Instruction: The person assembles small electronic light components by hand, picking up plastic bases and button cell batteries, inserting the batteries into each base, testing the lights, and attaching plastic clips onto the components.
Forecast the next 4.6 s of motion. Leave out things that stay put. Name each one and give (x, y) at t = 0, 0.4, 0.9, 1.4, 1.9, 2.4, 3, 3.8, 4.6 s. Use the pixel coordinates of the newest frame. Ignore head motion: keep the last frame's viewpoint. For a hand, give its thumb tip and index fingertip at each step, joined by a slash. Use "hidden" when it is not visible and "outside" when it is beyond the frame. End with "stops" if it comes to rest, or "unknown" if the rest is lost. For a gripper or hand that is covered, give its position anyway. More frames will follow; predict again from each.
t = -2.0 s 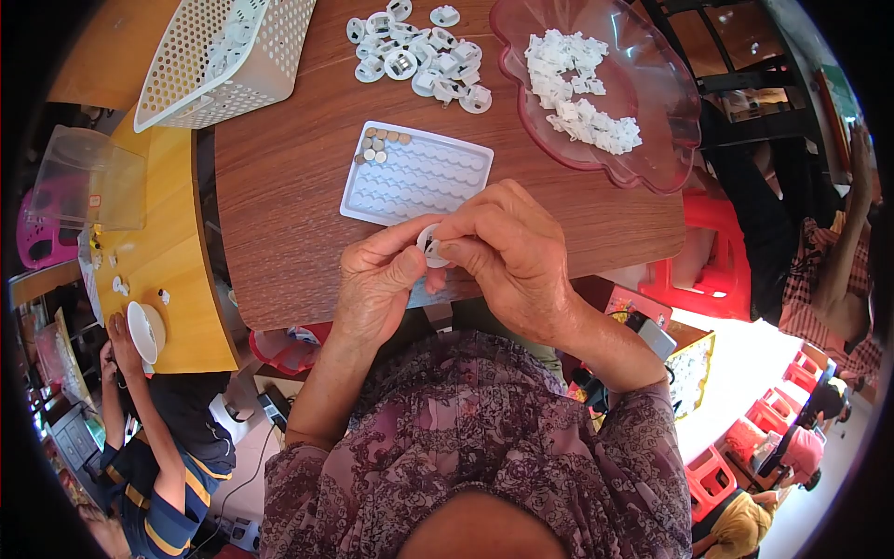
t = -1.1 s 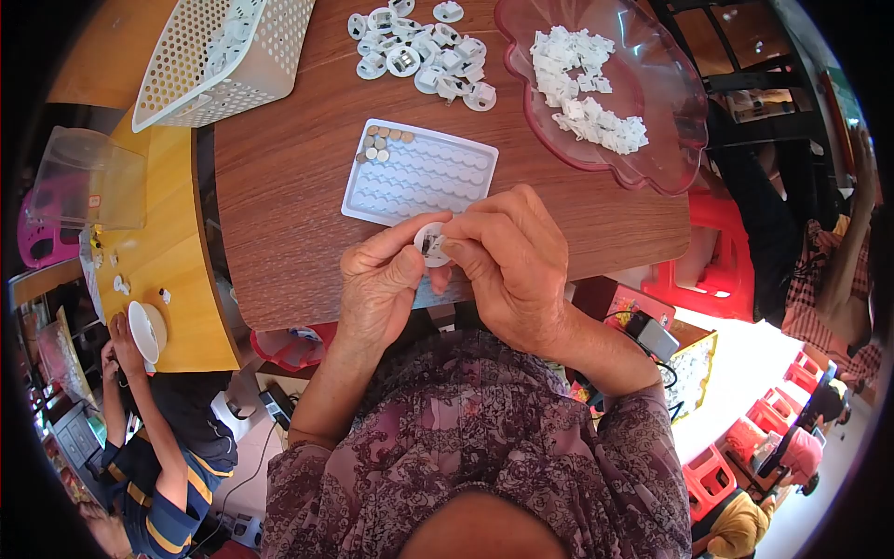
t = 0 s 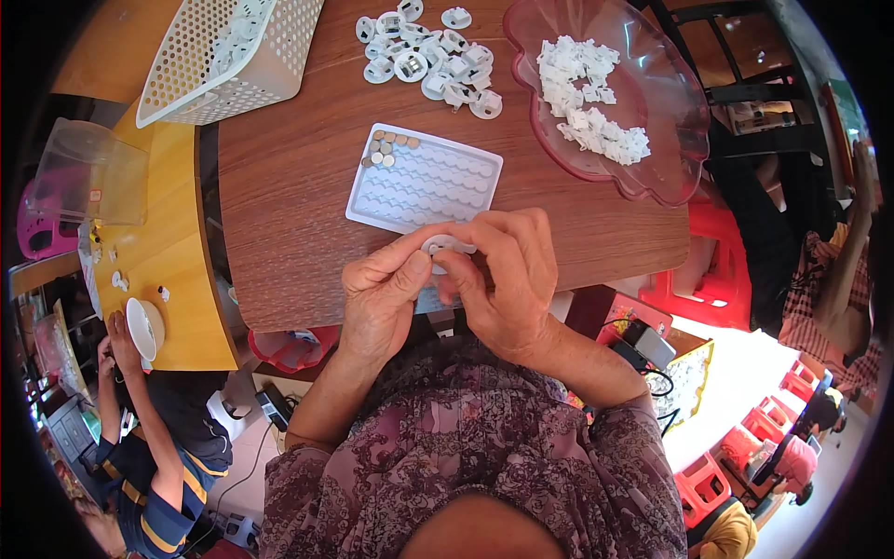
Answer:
round white plastic light base: (440, 252) (432, 254) (411, 253) hidden hidden hidden hidden hidden hidden
round white plastic light base: (457, 94) (457, 94) (457, 94) (428, 140) (402, 186) (394, 226) (397, 236) (374, 241) (389, 235)
left hand: (423, 255)/(443, 224) (422, 257)/(429, 230) (398, 248)/(406, 224) (215, 29)/(208, 12) (375, 202)/(375, 162) (346, 227)/(378, 198) (349, 235)/(374, 216) (323, 233)/(356, 221) (338, 229)/(369, 218)
right hand: (452, 251)/(459, 232) (439, 263)/(450, 244) (432, 245)/(441, 239) (460, 116)/(460, 102) (418, 211)/(408, 187) (411, 255)/(389, 233) (405, 230)/(397, 212) (393, 158)/(393, 151) (398, 236)/(390, 227)

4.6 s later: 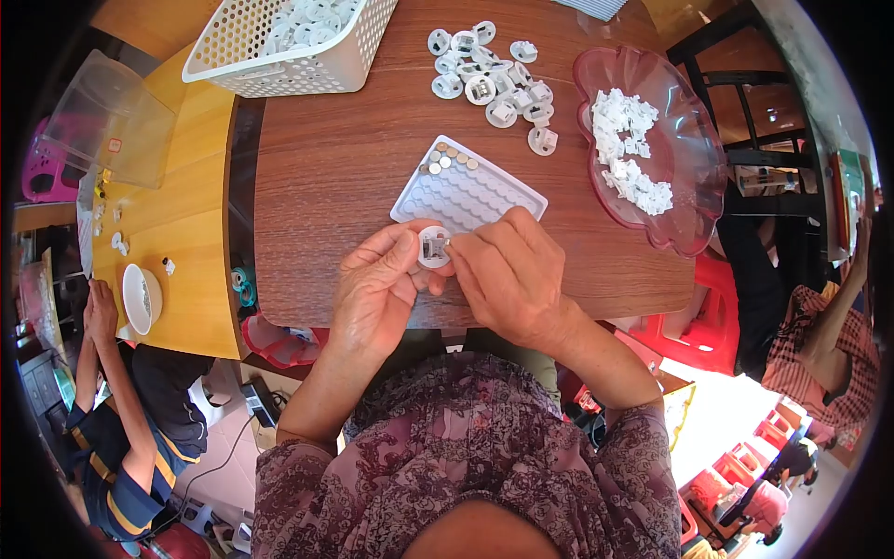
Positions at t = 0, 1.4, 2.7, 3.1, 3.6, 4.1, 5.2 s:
round white plastic light base: (434, 247) (421, 251) (445, 247) (460, 260) (464, 258) (463, 254) (466, 244)
button cell battery: (447, 245) (421, 251) hidden hidden hidden hidden hidden
left hand: (405, 234)/(434, 229) (396, 246)/(416, 230) (417, 238)/(440, 225) (435, 252)/(457, 239) (443, 252)/(462, 233) (448, 248)/(468, 234) (450, 244)/(470, 221)
right hand: (464, 251)/(465, 242) (438, 241)/(449, 238) (473, 272)/(474, 237) (487, 286)/(488, 257) (478, 259)/(483, 242) (475, 256)/(487, 254) (481, 244)/(488, 248)

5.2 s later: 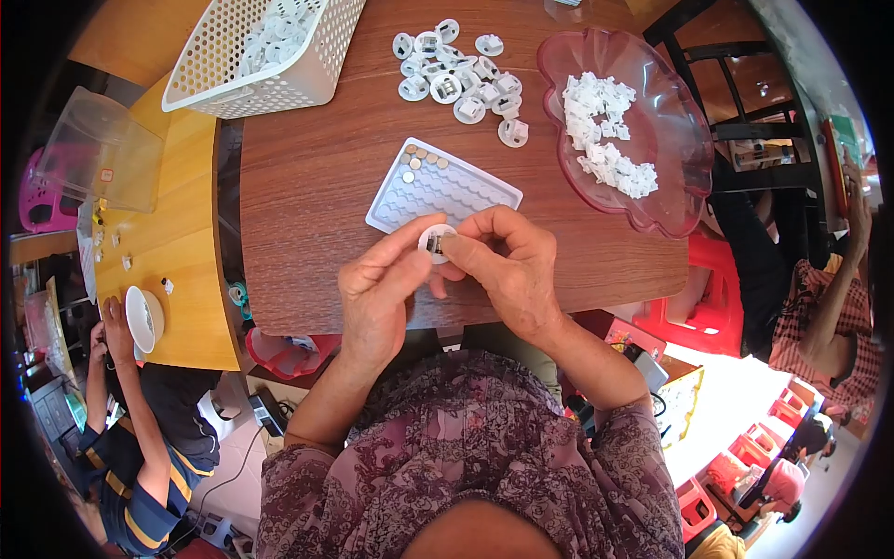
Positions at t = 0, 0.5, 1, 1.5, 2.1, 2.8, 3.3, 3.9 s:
round white plastic light base: (437, 243) (437, 251) (444, 251) (462, 257) (483, 268) (497, 265) (492, 262) (481, 263)
small white plastic clip: hidden hidden hidden hidden hidden (629, 151) (508, 242) (480, 254)
left hand: (416, 245)/(437, 220) (430, 252)/(439, 224) (427, 243)/(439, 221) (460, 253)/(467, 231) (474, 265)/(483, 241) (478, 263)/(494, 244) (466, 254)/(491, 237) (452, 250)/(476, 236)
right hand: (448, 242)/(458, 245) (452, 254)/(461, 255) (459, 257)/(466, 262) (478, 260)/(490, 262) (613, 155)/(612, 148) (632, 161)/(632, 151) (520, 249)/(518, 237) (495, 258)/(487, 241)

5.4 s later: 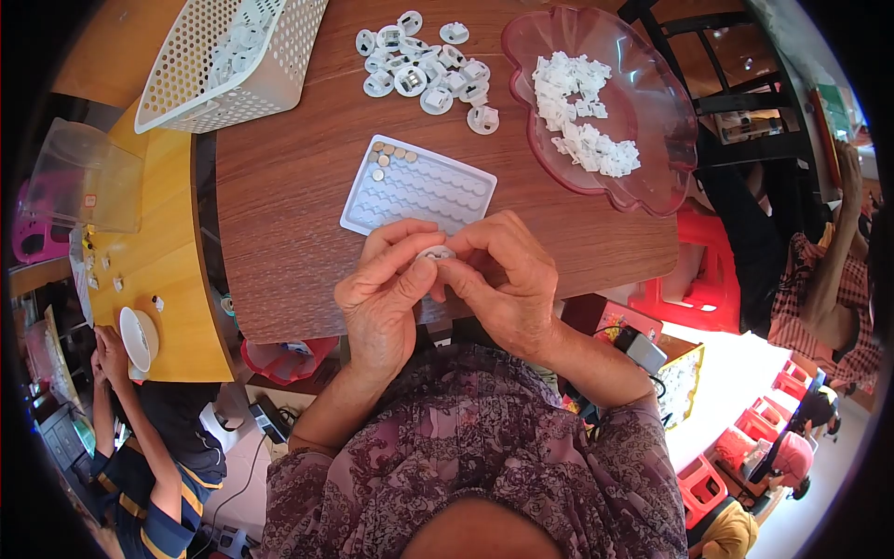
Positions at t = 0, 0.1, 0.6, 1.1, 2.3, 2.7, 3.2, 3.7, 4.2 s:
round white plastic light base: (437, 257) (437, 260) (409, 270) hidden hidden hidden hidden hidden hidden
round white plastic light base: (436, 99) (436, 99) (436, 99) (436, 99) hidden (391, 132) (387, 229) (390, 244) (399, 255)
left hand: (430, 263)/(437, 237) (429, 266)/(437, 242) (395, 257)/(406, 245) (211, 24)/(213, 13) (345, 158)/(344, 139) (351, 171)/(358, 152) (354, 224)/(385, 202) (350, 231)/(394, 217) (368, 236)/(401, 229)
right hand: (444, 264)/(453, 249) (443, 268)/(453, 257) (431, 268)/(437, 258) (461, 170)/(457, 149) (433, 105)/(438, 97) (401, 143)/(410, 131) (402, 255)/(398, 225) (413, 268)/(400, 229) (412, 276)/(408, 241)

